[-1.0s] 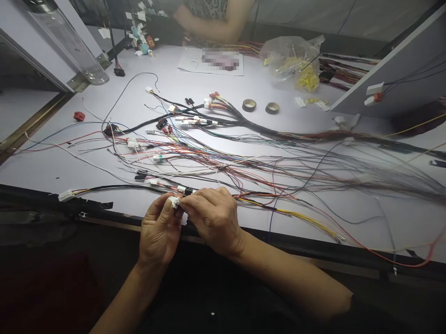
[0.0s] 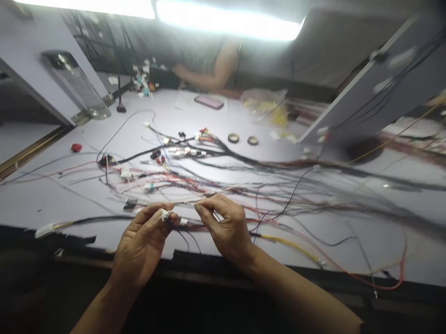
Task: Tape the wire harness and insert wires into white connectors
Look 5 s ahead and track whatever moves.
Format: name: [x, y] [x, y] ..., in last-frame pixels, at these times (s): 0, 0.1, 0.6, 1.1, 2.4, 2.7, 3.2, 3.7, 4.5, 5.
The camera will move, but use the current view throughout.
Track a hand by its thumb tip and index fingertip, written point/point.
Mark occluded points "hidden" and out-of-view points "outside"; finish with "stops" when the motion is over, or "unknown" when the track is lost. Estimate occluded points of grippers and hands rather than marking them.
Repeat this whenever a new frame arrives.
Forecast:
small white connector with attached wires: [165, 216] [170, 191] [161, 148] [148, 146] [152, 152] stops
left hand: [163, 212]/[163, 205] [169, 187]/[169, 179] [156, 143]/[161, 145] [150, 144]/[153, 151] [151, 141]/[155, 147] [155, 142]/[156, 148] [156, 143]/[158, 148] [152, 150]/[154, 143] stops
right hand: [199, 208]/[195, 213] [204, 185]/[200, 192] [171, 144]/[170, 150] [169, 153]/[168, 159] [167, 147]/[172, 158] [166, 147]/[171, 158] [165, 148]/[167, 156] [168, 143]/[172, 153] [167, 143]/[172, 153] [170, 151]/[167, 152]

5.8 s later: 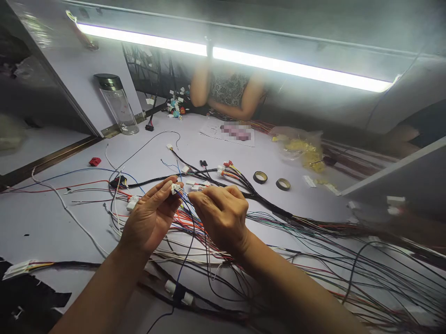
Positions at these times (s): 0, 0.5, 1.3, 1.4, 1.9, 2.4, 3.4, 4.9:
small white connector with attached wires: [176, 188] [175, 188] [177, 194] [166, 198] [73, 304] [83, 300] [71, 259] hidden
left hand: [171, 185]/[172, 178] [169, 185]/[171, 179] [173, 189]/[173, 183] [163, 189]/[162, 184] [64, 311]/[73, 286] [83, 294]/[85, 281] [62, 259]/[73, 236] unknown
right hand: [193, 200]/[189, 198] [192, 200]/[189, 199] [187, 201]/[184, 203] [187, 219]/[182, 226] [148, 333]/[144, 329] [162, 324]/[149, 330] [138, 242]/[143, 244] [279, 313]/[267, 296]

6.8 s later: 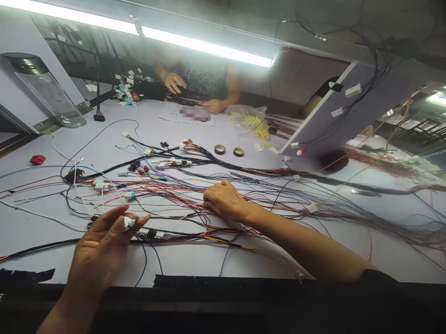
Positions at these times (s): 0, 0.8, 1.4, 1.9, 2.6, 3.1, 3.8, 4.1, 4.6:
small white connector with attached wires: [129, 223] [155, 222] [89, 214] [85, 234] [58, 246] [58, 257] [17, 265] [7, 276] [22, 275]
left hand: [128, 217]/[127, 206] [153, 219]/[156, 208] [75, 218]/[85, 201] [73, 233]/[83, 222] [38, 248]/[40, 242] [46, 255]/[45, 252] outside/[11, 251] outside/[3, 259] [7, 280]/[8, 263]
right hand: [205, 204]/[208, 204] [106, 175]/[118, 179] [122, 214]/[128, 217] [143, 250]/[142, 258] [137, 242]/[134, 234] [64, 251]/[66, 252] [60, 259]/[66, 265] [45, 271]/[56, 276] [49, 276]/[64, 278]

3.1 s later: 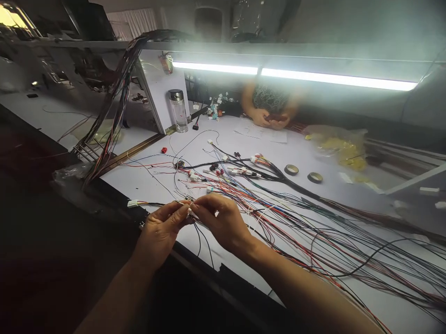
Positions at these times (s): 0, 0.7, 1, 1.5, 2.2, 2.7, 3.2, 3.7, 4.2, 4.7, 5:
small white connector with attached wires: [190, 212] [176, 207] [176, 211] [182, 214] [188, 216] [190, 218] [191, 218] [194, 217] [193, 219] [198, 221] [202, 222]
left hand: [186, 208]/[185, 205] [172, 203]/[173, 198] [171, 206]/[171, 201] [177, 213]/[176, 204] [182, 211]/[183, 205] [183, 215]/[184, 208] [184, 215]/[184, 208] [189, 220]/[187, 211] [192, 216]/[189, 211] [194, 217]/[192, 213] [199, 221]/[195, 215]
right hand: [193, 209]/[192, 210] [198, 213]/[198, 218] [193, 216]/[194, 223] [195, 221]/[196, 226] [201, 220]/[199, 224] [203, 219]/[202, 225] [202, 221]/[200, 222] [205, 220]/[206, 228] [209, 217]/[207, 222] [213, 224]/[214, 231] [215, 224]/[217, 234]

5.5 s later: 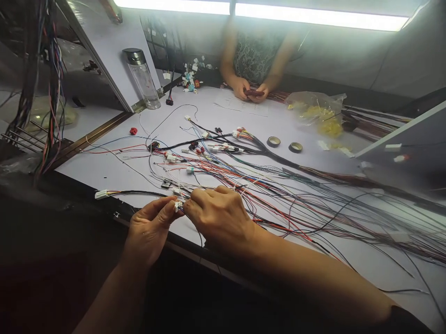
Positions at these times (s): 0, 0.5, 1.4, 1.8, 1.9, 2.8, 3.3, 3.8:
small white connector with attached wires: [178, 206] [175, 205] [169, 209] [171, 209] [172, 209] [179, 212] stops
left hand: [176, 204]/[173, 198] [171, 202]/[171, 199] [166, 205]/[166, 202] [166, 208]/[166, 203] [167, 210]/[165, 203] [175, 215]/[170, 207] stops
right hand: [190, 206]/[194, 213] [191, 206]/[193, 210] [185, 211]/[188, 214] [184, 212]/[187, 216] [184, 212]/[187, 215] [191, 212]/[193, 219] [191, 215]/[193, 222] [194, 217]/[192, 219]

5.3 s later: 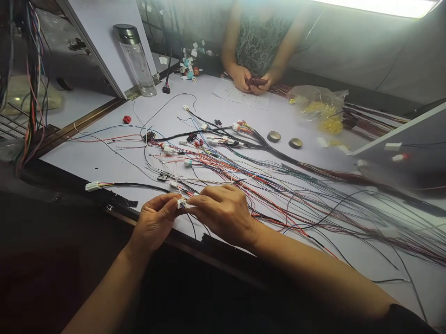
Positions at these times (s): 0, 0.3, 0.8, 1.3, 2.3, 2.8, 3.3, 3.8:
right hand: [188, 207]/[190, 204] [190, 202]/[192, 206] [187, 202]/[190, 205] [183, 201]/[185, 204] [182, 200]/[183, 204] [184, 201]/[186, 204] [184, 200]/[187, 204] [190, 207]/[191, 211]

